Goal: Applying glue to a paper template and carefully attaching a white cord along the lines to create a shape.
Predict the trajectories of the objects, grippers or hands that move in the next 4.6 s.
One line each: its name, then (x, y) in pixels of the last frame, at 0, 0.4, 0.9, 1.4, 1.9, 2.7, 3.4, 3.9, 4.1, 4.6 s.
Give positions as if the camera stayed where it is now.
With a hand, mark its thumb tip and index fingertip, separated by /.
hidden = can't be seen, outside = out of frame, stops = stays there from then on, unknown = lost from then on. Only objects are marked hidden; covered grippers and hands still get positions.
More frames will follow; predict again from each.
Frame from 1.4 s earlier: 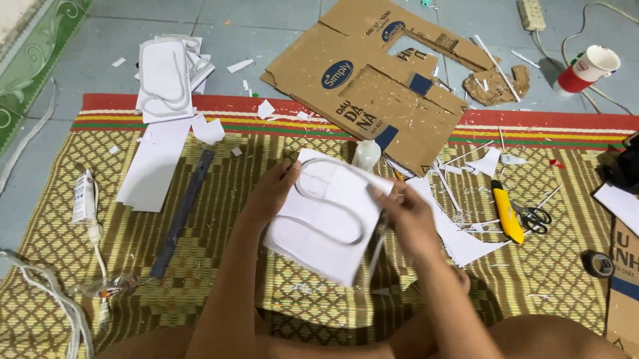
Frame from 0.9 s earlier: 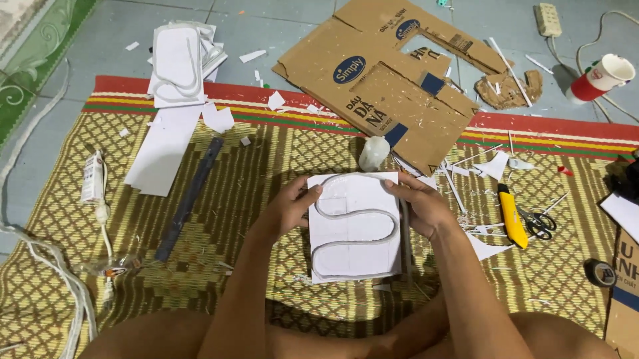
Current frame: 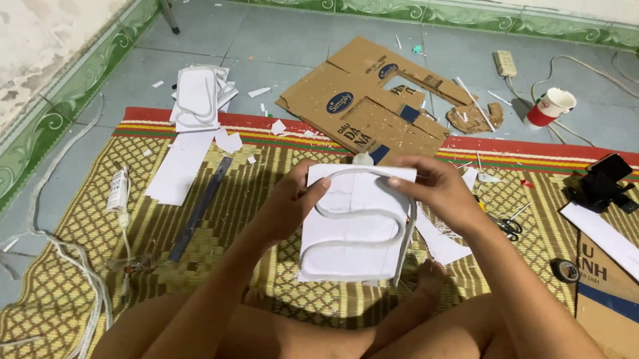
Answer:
white paper template with S-shaped cord: (355, 223) (352, 226) (349, 244) (352, 251) (349, 249) (347, 247) (344, 250) (345, 248) (345, 249) (346, 244)
left hand: (329, 181)/(329, 175) (317, 189)/(320, 186) (326, 193)/(324, 201) (334, 194)/(334, 207) (352, 191)/(345, 207) (350, 194)/(343, 206) (343, 192)/(337, 200) (340, 190)/(340, 203) (332, 186)/(336, 197) (329, 187)/(335, 198)
right hand: (395, 187)/(396, 163) (384, 184)/(386, 177) (384, 199)/(381, 194) (378, 200)/(369, 197) (374, 203)/(368, 199) (365, 203)/(362, 198) (370, 206)/(368, 202) (373, 208)/(373, 203) (373, 207)/(373, 205) (376, 202)/(377, 198)

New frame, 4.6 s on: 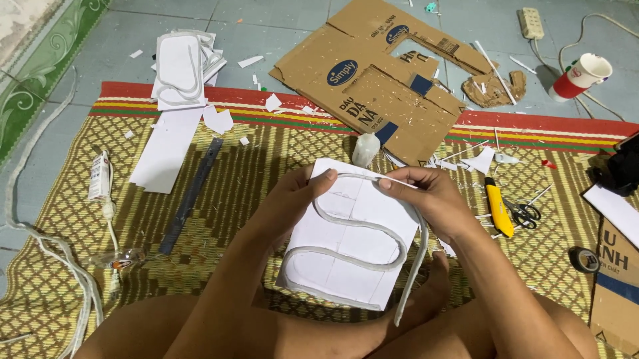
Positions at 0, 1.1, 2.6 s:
white paper template with S-shaped cord: (349, 235) (351, 212) (332, 231)
left hand: (331, 174)/(337, 185) (346, 187)/(339, 196) (318, 181)/(306, 171)
right hand: (383, 189)/(384, 184) (391, 180)/(398, 173) (374, 199)/(381, 165)

